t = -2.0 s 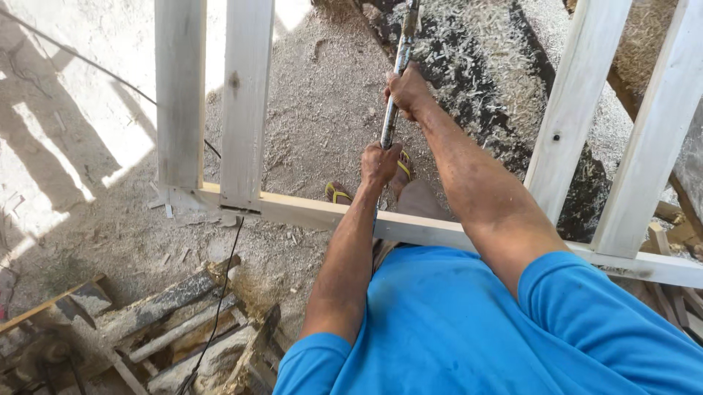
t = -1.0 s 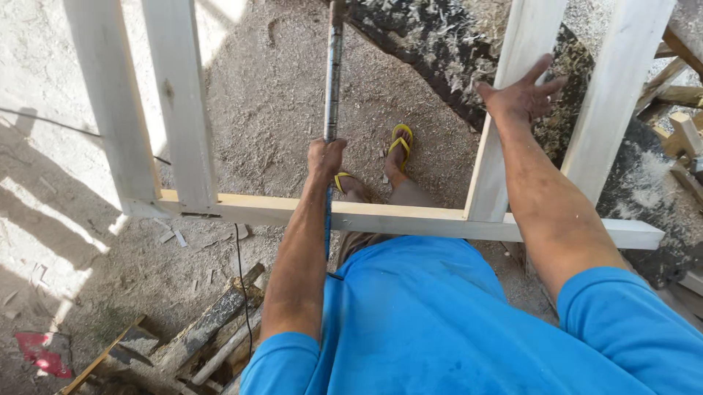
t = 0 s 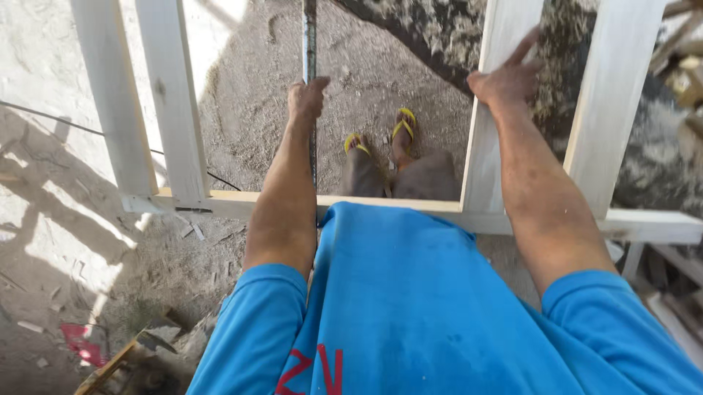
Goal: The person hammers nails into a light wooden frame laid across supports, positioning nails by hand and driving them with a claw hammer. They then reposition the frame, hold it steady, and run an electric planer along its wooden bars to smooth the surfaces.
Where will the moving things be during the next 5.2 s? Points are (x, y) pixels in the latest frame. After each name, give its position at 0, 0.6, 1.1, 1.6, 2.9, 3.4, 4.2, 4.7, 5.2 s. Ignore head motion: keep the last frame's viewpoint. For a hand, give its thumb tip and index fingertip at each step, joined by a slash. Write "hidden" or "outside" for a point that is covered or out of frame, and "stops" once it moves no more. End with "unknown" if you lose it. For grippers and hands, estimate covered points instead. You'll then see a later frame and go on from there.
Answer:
light wooden frame: (423, 208) (388, 240) (358, 266) (343, 292) (402, 341) (407, 329) (337, 227) (307, 139) (310, 47)
metal pipe clamp: (310, 77) (303, 94) (324, 113) (373, 168) (451, 241) (456, 236) (443, 102) (442, 6) outside
left hand: (328, 71)/(326, 85) (326, 80)/(317, 86) (344, 105)/(334, 108) (394, 156)/(384, 152) (465, 221)/(453, 208) (472, 208)/(462, 201) (445, 110)/(441, 91) (442, 36)/(426, 28) outside
right hand: (469, 67)/(555, 6) (469, 113)/(565, 95) (466, 185)/(550, 196) (480, 260)/(555, 292) (541, 312)/(615, 351) (537, 306)/(596, 342) (466, 235)/(513, 287) (436, 181)/(476, 236) (429, 125)/(465, 183)

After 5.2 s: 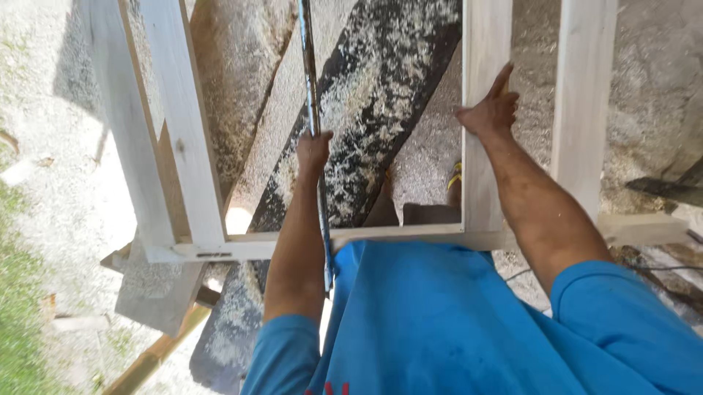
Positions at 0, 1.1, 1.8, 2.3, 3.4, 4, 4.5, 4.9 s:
light wooden frame: (412, 234) (374, 231) (385, 234) (405, 227) (405, 227) (405, 227) (424, 228) (391, 220)
metal pipe clamp: (315, 126) (295, 181) stops
dark electric planer: hidden hidden hidden hidden outside outside (635, 270) (543, 253)
left hand: (332, 131)/(327, 137) (432, 212)/(406, 179) (467, 203)/(467, 170) (597, 200)/(600, 176) outside outside (526, 203)/(514, 190) (463, 205)/(452, 193)
right hand: (451, 109)/(518, 59) (493, 205)/(504, 186) (526, 197)/(527, 196) (675, 203)/(665, 209) outside outside (655, 262)/(628, 266) (550, 258)/(538, 260)

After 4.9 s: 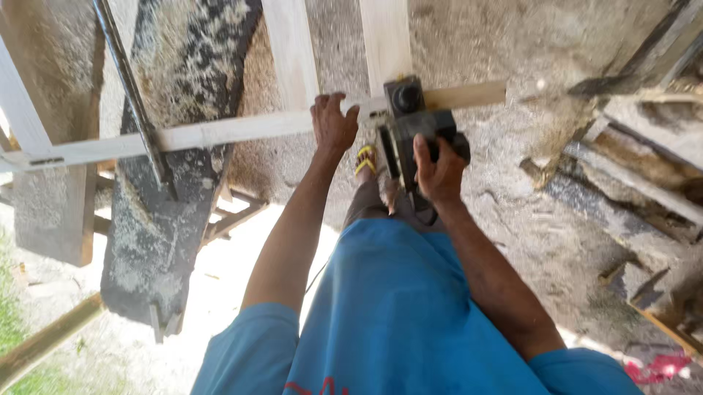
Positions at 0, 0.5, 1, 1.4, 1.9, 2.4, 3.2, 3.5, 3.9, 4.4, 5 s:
light wooden frame: (269, 125) (269, 132) (253, 135) (258, 137) (249, 138) (243, 133) (224, 135) (233, 131) (221, 137) stops
dark electric planer: (417, 137) (415, 114) (409, 37) (400, 88) (393, 98) (385, 32) (328, 149) (346, 176) (331, 141) (326, 109) (320, 68)
left hand: (356, 108)/(345, 98) (365, 109)/(355, 119) (357, 97)/(360, 102) (318, 62)/(272, 43) (315, 66)/(274, 41) (317, 64)/(278, 35) (308, 106)/(304, 115) (323, 106)/(312, 116) (299, 108)/(291, 125) stops
right hand: (419, 138)/(419, 148) (414, 124)/(414, 138) (411, 29)/(407, 56) (403, 96)/(397, 113) (393, 110)/(389, 131) (393, 4)/(389, 26) (329, 157)/(333, 172) (346, 182)/(345, 197) (330, 153)/(336, 168) (326, 118)/(330, 133) (324, 50)/(323, 72)

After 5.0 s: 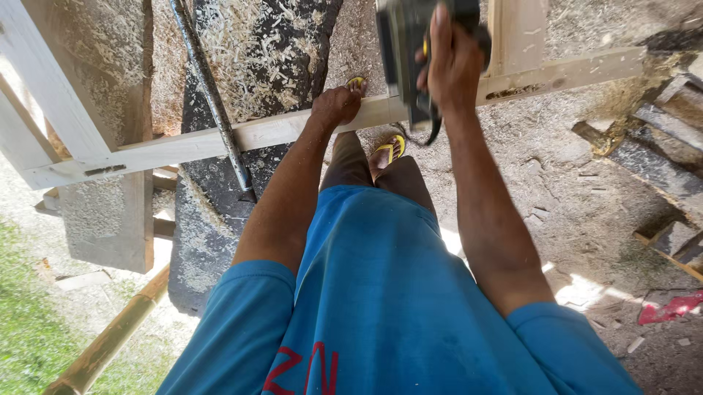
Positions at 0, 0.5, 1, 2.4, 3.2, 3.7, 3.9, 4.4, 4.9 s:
light wooden frame: (286, 127) (287, 127) (288, 131) (281, 124) (286, 132) (287, 134) (289, 136) (311, 125) (341, 111)
dark electric planer: (426, 44) (416, 132) (411, 73) (435, 129) (431, 79) (424, 9) outside (556, 88) (556, 125)
left hand: (362, 87)/(352, 98) (354, 91)/(345, 98) (359, 88)/(351, 100) (370, 78)/(370, 95) (369, 76)/(369, 104) (366, 57)/(380, 76) (373, 60)/(368, 69) (412, 93)/(349, 54) (448, 90)/(435, 78)
right hand: (441, 22)/(423, 47) (423, 146)/(414, 163) (423, 79)/(408, 95) (441, 145)/(433, 160) (434, 93)/(426, 115) outside/(423, 26) outside (557, 84)/(547, 103) (554, 135)/(544, 144)

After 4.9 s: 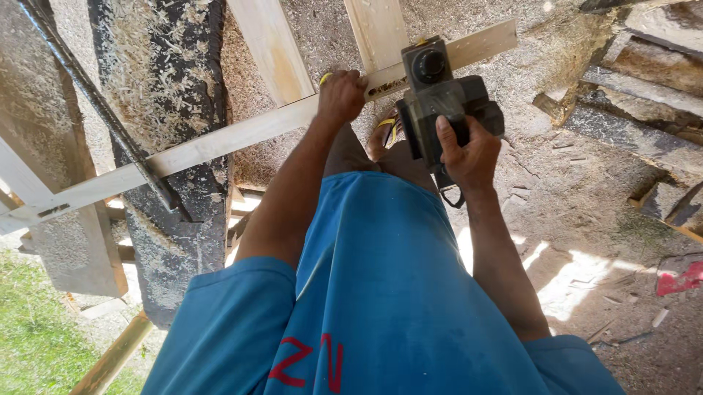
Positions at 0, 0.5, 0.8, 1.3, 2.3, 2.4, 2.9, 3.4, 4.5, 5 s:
light wooden frame: (269, 124) (267, 132) (269, 133) (266, 135) (268, 132) (267, 133) (275, 133) stops
dark electric planer: (445, 110) (423, 92) (414, 59) (390, 12) (425, 100) (421, 87) (406, 31) hidden (391, 54) (398, 36)
left hand: (368, 87)/(356, 78) (350, 111)/(345, 93) (351, 114)/(346, 93) (347, 118)/(343, 95) (348, 115)/(343, 95) (348, 117)/(344, 95) (351, 116)/(346, 97) (351, 118)/(350, 101) (349, 119)/(347, 114) (355, 121)/(350, 107)
right hand: (441, 120)/(443, 129) (423, 108)/(431, 114) (411, 69)/(419, 77) outside (425, 119)/(431, 122) (418, 103)/(427, 108) (400, 28)/(408, 37) unknown

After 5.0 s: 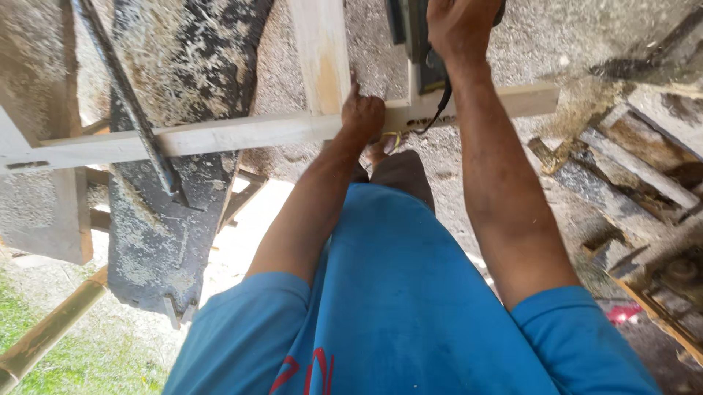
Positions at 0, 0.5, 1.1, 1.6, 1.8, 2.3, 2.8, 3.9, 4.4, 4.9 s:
dark electric planer: (448, 74) (459, 58) (472, 160) (455, 120) (456, 102) (447, 64) (483, 168) (443, 75) (441, 20) (495, 38)
left hand: (371, 132)/(369, 117) (371, 129)/(365, 114) (396, 73)/(382, 88) (384, 92)/(379, 94) (385, 93)/(379, 97) (386, 95)/(384, 90) (381, 94)/(376, 97) (386, 103)/(379, 107) (394, 108)/(388, 111) (399, 95)/(389, 72)

